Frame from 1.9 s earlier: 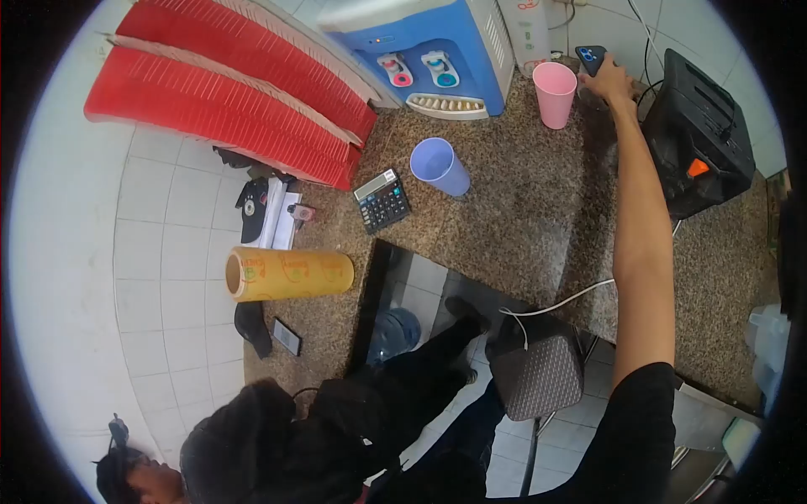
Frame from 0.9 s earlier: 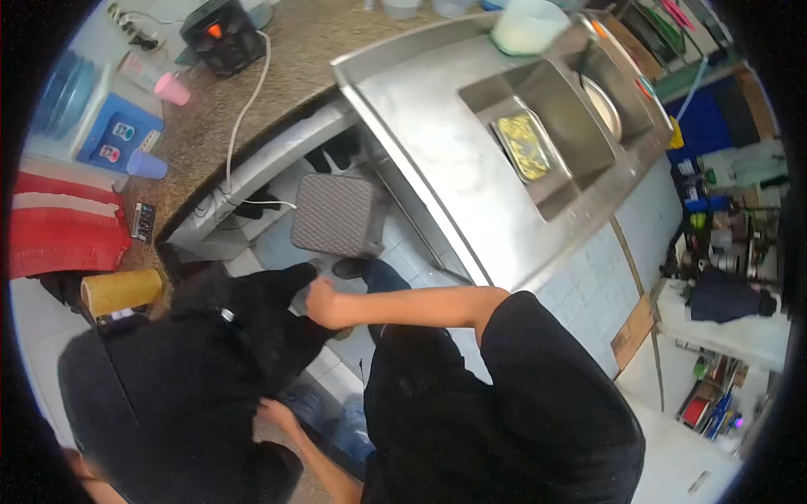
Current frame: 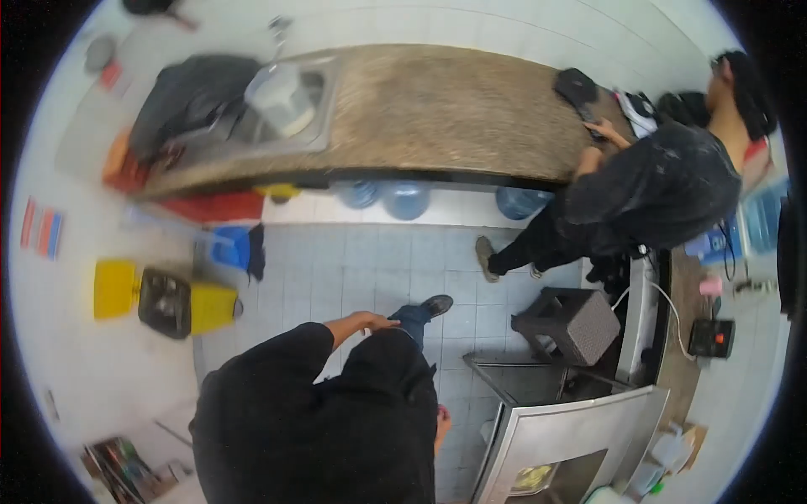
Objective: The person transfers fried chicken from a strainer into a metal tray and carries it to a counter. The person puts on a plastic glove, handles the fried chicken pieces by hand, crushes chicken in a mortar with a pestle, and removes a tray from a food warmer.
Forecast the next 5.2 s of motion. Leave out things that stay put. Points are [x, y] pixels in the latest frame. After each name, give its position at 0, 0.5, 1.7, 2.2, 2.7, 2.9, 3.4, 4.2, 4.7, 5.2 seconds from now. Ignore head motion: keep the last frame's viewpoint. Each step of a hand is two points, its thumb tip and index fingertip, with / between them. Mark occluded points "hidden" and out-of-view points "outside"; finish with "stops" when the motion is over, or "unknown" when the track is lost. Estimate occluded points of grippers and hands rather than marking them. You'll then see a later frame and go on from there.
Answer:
left hand: [398, 318]/[389, 326] [319, 307]/[316, 308] [256, 481]/[261, 477] [203, 500]/[206, 497] [180, 488]/[184, 487] [168, 490]/[171, 487] [121, 471]/[123, 469] [106, 486]/[111, 488] [106, 483]/[106, 483] unknown
right hand: [432, 404]/[434, 401] [387, 415]/[386, 412] [187, 422]/[190, 420] [185, 433]/[189, 427] [160, 435]/[161, 431] [128, 443]/[129, 442] [124, 427]/[126, 426] [85, 414]/[86, 414] [94, 407]/[96, 406] [86, 404]/[87, 405]

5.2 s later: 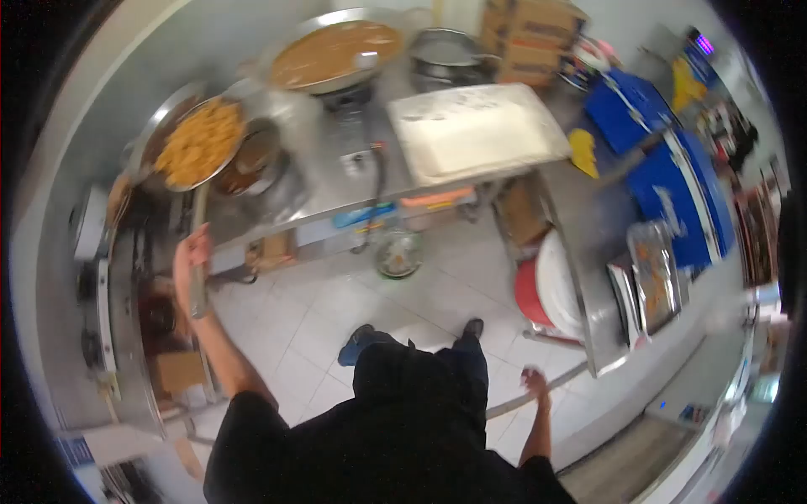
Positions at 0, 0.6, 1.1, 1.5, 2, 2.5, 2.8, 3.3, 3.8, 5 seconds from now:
round mesh strainer with long handle: [202, 146] [264, 49] [330, 23] [349, 5] [457, 8] [592, 104] [614, 139] [608, 161] stops
rectangular metal tray: [656, 272] [656, 272] [641, 256] [608, 192] [599, 190] [610, 189] [617, 195] [617, 195] [612, 188] [613, 186]
batch of fried chicken: [200, 144] [271, 41] [338, 15] outside [468, 5] [590, 99] [609, 135] [602, 159] [597, 162] [602, 174]
left hand: [197, 228]/[205, 220] [256, 110]/[269, 106] [342, 59]/[352, 54] [375, 35]/[378, 34] [492, 75]/[489, 75] [615, 183]/[606, 180] [631, 211]/[620, 207] [620, 224]/[609, 219] [611, 224]/[604, 220] [610, 225]/[602, 220]
right hand: [521, 377]/[521, 368] [674, 327]/[669, 338] [666, 296]/[666, 299] [633, 221]/[634, 226] [606, 225]/[605, 229] [595, 224]/[588, 224] [603, 245]/[594, 247] [613, 233]/[601, 235] [601, 224]/[596, 225] [603, 224]/[597, 225]

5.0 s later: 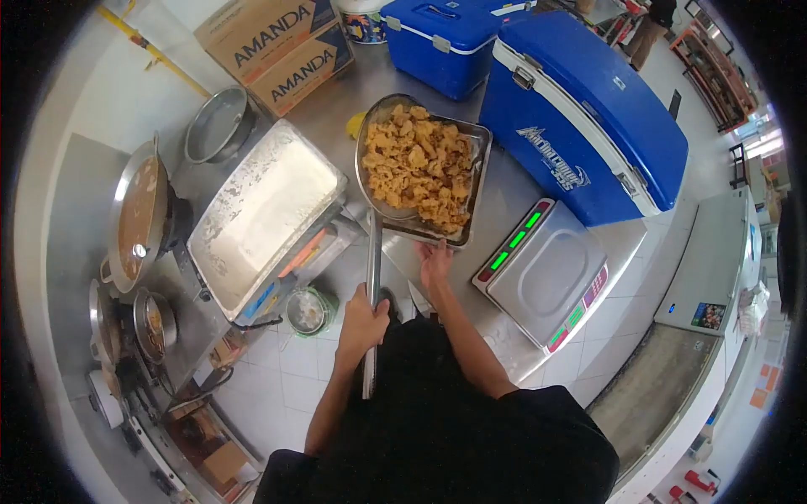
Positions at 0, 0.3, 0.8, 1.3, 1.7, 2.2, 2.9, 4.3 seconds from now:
round mesh strainer with long handle: [396, 159] [395, 157] [401, 154] [395, 152] [397, 151] [401, 146] [406, 143] [404, 138]
batch of fried chicken: [417, 166] [422, 169] [428, 172] [428, 177] [435, 182] stops
left hand: [386, 298]/[375, 294] [381, 300]/[365, 285] [383, 305]/[369, 289] [382, 303]/[366, 285] [385, 303]/[369, 285] [383, 305]/[369, 283] [377, 297]/[363, 274] [372, 313]/[354, 284]

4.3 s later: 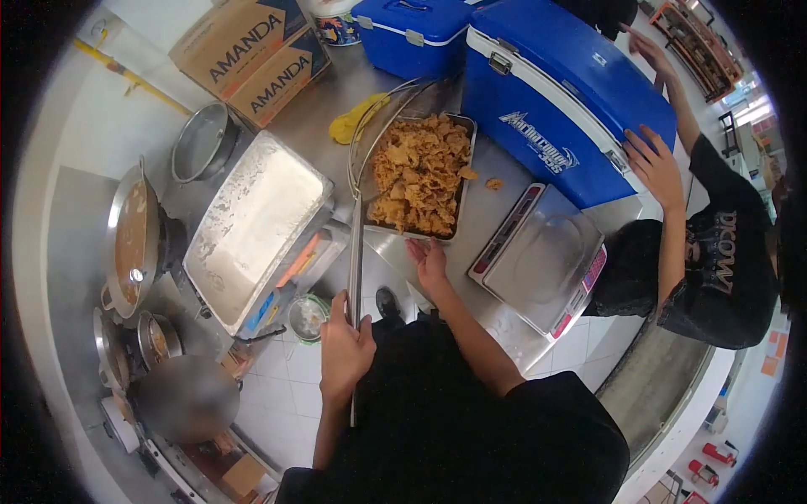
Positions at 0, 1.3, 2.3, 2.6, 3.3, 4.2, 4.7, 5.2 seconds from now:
round mesh strainer with long handle: [381, 136] [357, 135] [323, 128] [353, 135] [346, 141] [396, 115] [247, 154] [157, 356]
small fried chicken piece: [494, 184] [493, 187] [461, 158] hidden hidden hidden hidden hidden
left hand: [366, 316]/[345, 289] [354, 284]/[341, 268] [325, 294]/[320, 276] [342, 313]/[336, 293] [346, 305]/[343, 289] [394, 286]/[396, 275] [284, 386]/[283, 367] [221, 450]/[218, 443]
right hand: [433, 233]/[419, 234] [490, 181]/[496, 168] [459, 147]/[466, 138] [431, 125]/[422, 110] [449, 162]/[450, 148] [440, 247]/[438, 236] [423, 300]/[420, 292] [323, 375]/[320, 368]

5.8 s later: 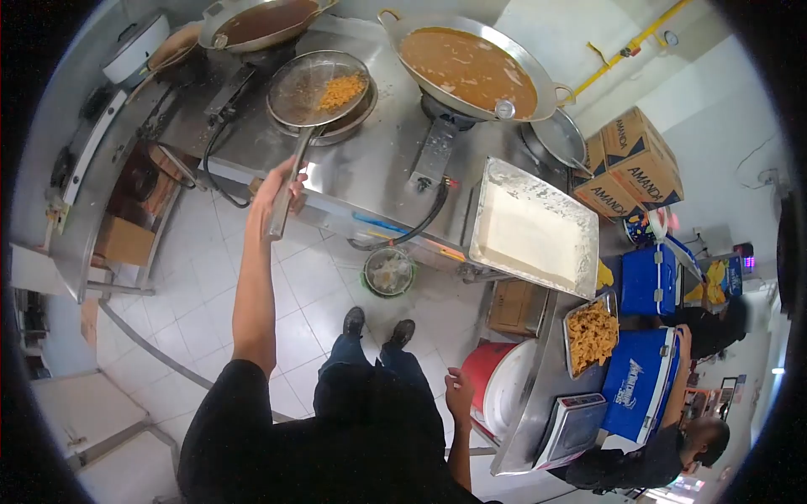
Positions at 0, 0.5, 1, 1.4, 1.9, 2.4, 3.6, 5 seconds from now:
rectangular metal tray: [590, 334] [590, 334] [590, 334] [592, 334] [596, 333] [590, 333] [593, 345] outside
batch of fried chicken: [591, 334] [591, 334] [591, 334] [594, 336] [598, 334] [593, 334] [595, 343] outside
left hand: [295, 155]/[306, 165] [265, 215]/[269, 210] [326, 265]/[318, 269] [520, 323]/[515, 321] [565, 328]/[561, 325] [564, 325]/[561, 319] [617, 296]/[606, 293] [630, 455]/[620, 447]
right hand: [447, 374]/[450, 367] [484, 376]/[488, 369] [581, 372]/[582, 370] [587, 372]/[589, 371] [591, 372]/[591, 373] [586, 350]/[585, 353] [588, 386]/[580, 385] outside

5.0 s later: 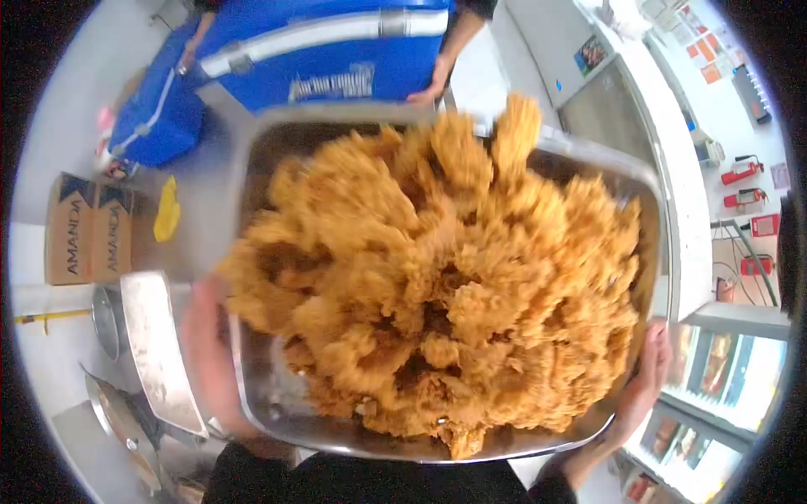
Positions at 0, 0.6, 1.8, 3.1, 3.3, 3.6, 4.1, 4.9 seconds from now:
rectangular metal tray: [444, 283] [599, 215] hidden outside outside outside outside outside
batch of fried chicken: [441, 283] [603, 212] hidden outside outside outside outside outside
left hand: [204, 280]/[228, 266] [481, 174]/[487, 184] unknown
right hand: [654, 326]/[643, 329] [660, 247]/[653, 259] unknown

